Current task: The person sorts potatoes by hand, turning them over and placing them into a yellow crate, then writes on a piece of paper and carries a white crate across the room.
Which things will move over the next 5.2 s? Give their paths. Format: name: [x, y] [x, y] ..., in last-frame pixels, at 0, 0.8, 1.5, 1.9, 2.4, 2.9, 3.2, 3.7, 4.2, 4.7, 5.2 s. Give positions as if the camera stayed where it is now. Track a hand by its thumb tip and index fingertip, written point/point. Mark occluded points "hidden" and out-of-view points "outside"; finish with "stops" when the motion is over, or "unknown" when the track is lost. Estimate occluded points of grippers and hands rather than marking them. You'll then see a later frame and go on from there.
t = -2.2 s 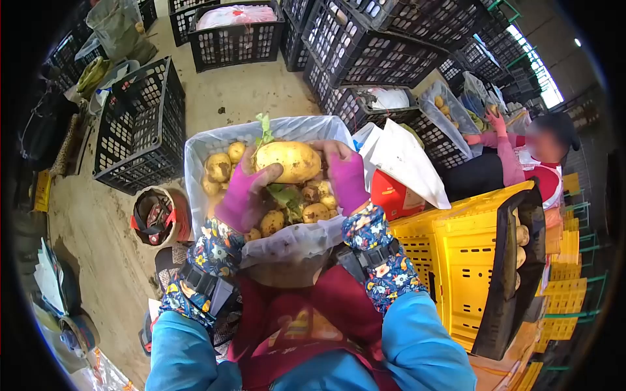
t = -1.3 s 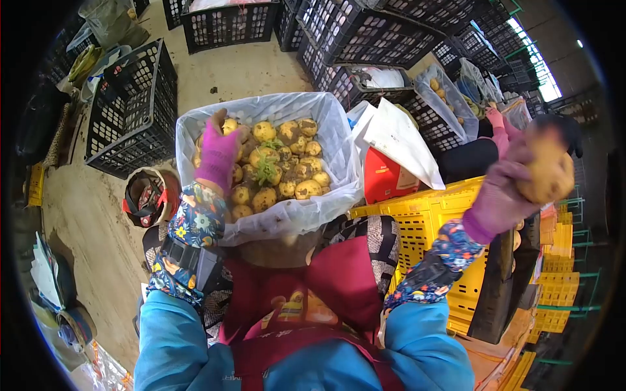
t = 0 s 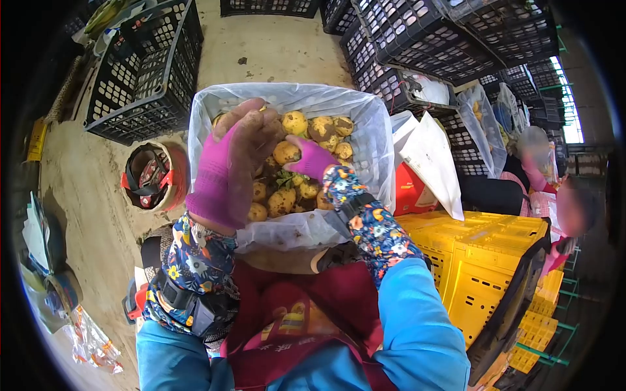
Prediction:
oval speckled yellow potato: [287, 152] [320, 134] [361, 174] [557, 310] hidden hidden hidden hidden hidden hidden hidden
green leafy sprig: [290, 176] [344, 147] stops
muddy brownish potato: hidden hidden hidden hidden hidden [327, 172] [323, 159] [342, 181] [339, 180] [343, 174] [336, 176]
left hand: [253, 117]/[263, 106] [306, 147]/[306, 112] [303, 154]/[304, 137] [318, 166]/[314, 146] [299, 244]/[299, 241] [307, 242]/[310, 229] [321, 182]/[306, 140] [327, 177]/[323, 159] [335, 177]/[333, 162] [331, 174]/[334, 155] [327, 198]/[332, 169]
right hand: [291, 164]/[295, 137] [365, 116]/[379, 93] [364, 188]/[383, 142] [568, 272]/[574, 265] [327, 181]/[323, 164] [325, 167]/[324, 162] [339, 159]/[326, 133] [339, 208]/[350, 157] [347, 188]/[353, 158] [383, 158]/[372, 143] [363, 170]/[360, 146]

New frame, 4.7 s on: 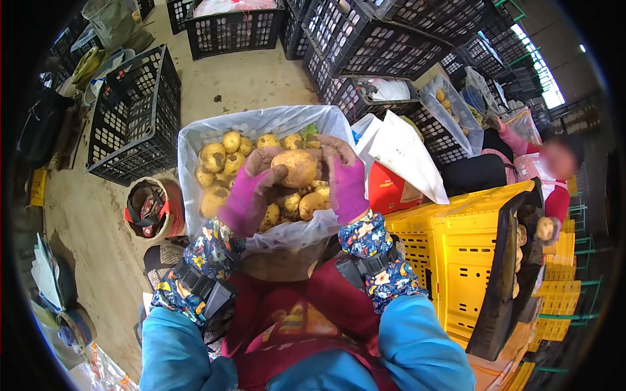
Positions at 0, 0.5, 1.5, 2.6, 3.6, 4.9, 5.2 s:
round pale yellow potato: [312, 205] [312, 205] [312, 205] [326, 192] hidden hidden hidden
left hand: [280, 166]/[285, 154] [286, 189]/[288, 167] [244, 157]/[245, 148] [298, 185]/[302, 168] [245, 140]/[258, 141] [232, 132]/[243, 131] [230, 134]/[244, 134]
right hand: [323, 148]/[317, 140] [308, 160]/[308, 145] [308, 201]/[298, 178] [327, 198]/[327, 165] [318, 197]/[315, 191] [304, 205]/[305, 196] [311, 205]/[313, 200]

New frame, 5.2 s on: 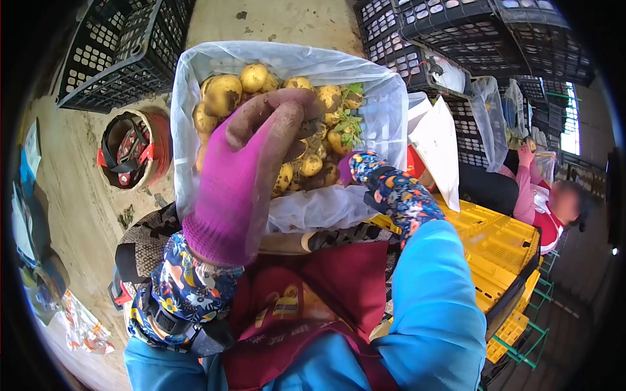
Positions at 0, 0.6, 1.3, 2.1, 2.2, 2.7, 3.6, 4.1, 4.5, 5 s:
oval tan potato: hidden [286, 168] [381, 176] [271, 183] [262, 183] [244, 191] [318, 207] [279, 210] [239, 186] [254, 194]
left hand: [288, 100]/[307, 99] [280, 159]/[292, 125] [357, 186]/[354, 156] [272, 125]/[293, 109] [260, 126]/[284, 102] [246, 155]/[261, 111] [340, 184]/[340, 169] [306, 164]/[307, 133] [234, 112]/[262, 99] [264, 129]/[279, 110]
right hand: [331, 178]/[332, 170] [304, 175]/[318, 155] [411, 175]/[365, 158] [314, 155]/[311, 143] [299, 160]/[301, 148] [296, 147]/[293, 135] [414, 233]/[413, 190] [369, 158]/[348, 145] [286, 168]/[285, 155] [283, 176]/[278, 156]

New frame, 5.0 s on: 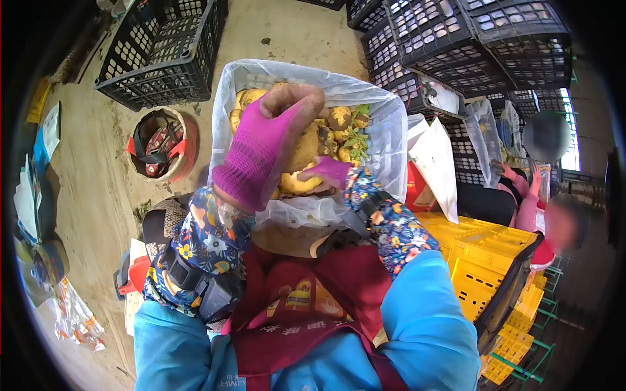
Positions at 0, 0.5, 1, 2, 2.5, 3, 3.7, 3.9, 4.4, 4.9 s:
oval tan potato: [302, 149] [320, 156] [334, 161] [338, 167] [340, 170] [377, 166] hidden hidden hidden hidden
large mud-spotted yellow potato: [301, 181] [379, 164] [385, 159] [389, 176] [548, 308] hidden hidden hidden hidden hidden
left hand: [319, 102]/[322, 99] [376, 181]/[373, 138] [358, 144]/[355, 121] [363, 201]/[391, 153] [363, 132]/[370, 134] [346, 144]/[351, 122] [331, 134]/[332, 129] [304, 129]/[297, 113] [291, 98]/[292, 93] [285, 98]/[288, 95]
right hand: [303, 174]/[299, 160] [409, 157]/[374, 149] [382, 177]/[408, 135] [376, 198]/[403, 135] [546, 307]/[554, 308] [370, 186]/[389, 149] [529, 378]/[534, 382] [530, 332]/[547, 324] [319, 115]/[327, 101] [307, 124]/[321, 100]

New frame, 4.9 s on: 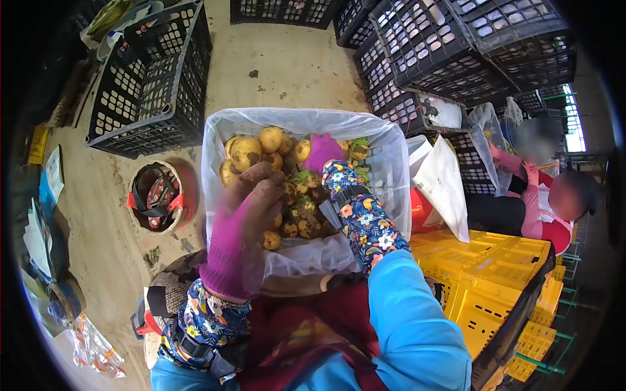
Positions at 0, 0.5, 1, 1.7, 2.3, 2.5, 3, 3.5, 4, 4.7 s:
yellow potato with dark patches: [305, 152] [350, 193] [371, 236] [357, 243] [522, 370] hidden hidden hidden hidden hidden
small pale muddy potato: hidden hidden hidden hidden hidden hidden [328, 161] [401, 231] [493, 339] hidden
left hand: [258, 184]/[265, 168] [325, 208]/[331, 189] [370, 267]/[352, 182] [352, 229]/[353, 189] [267, 183]/[280, 163] [268, 200]/[281, 180] [271, 194]/[261, 162] [325, 207]/[335, 200] [301, 165]/[306, 151] [278, 166]/[275, 148]
right hand: [302, 166]/[314, 138] [344, 212]/[351, 160] [390, 241]/[406, 196] [350, 258]/[373, 210] [521, 275]/[525, 247] [336, 194]/[338, 158] [327, 170]/[324, 149] [410, 250]/[418, 203] [520, 324]/[515, 315] unknown

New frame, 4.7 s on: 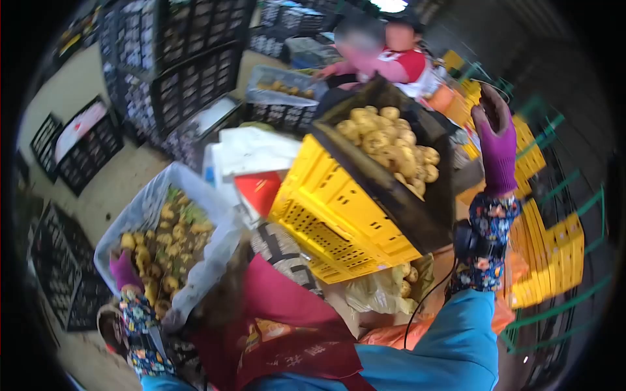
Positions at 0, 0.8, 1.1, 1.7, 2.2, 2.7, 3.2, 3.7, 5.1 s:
mud-caked round potato: hidden hidden [148, 233] [141, 235] [141, 229] [136, 236] [134, 238] [138, 239] [126, 241]
left hand: [127, 248]/[121, 242] [84, 248]/[92, 242] [125, 243]/[116, 234] [141, 235]/[137, 231] [125, 238]/[138, 232] [121, 238]/[138, 229] [120, 236]/[137, 233] [122, 234]/[143, 240] [132, 243]/[117, 226]
right hand: [472, 110]/[480, 90] [182, 251]/[176, 240] [145, 228]/[142, 231] [152, 220]/[151, 212] [140, 221]/[138, 212] [146, 209]/[147, 213] [149, 205]/[151, 205] [156, 202]/[155, 202] [138, 223]/[139, 222]

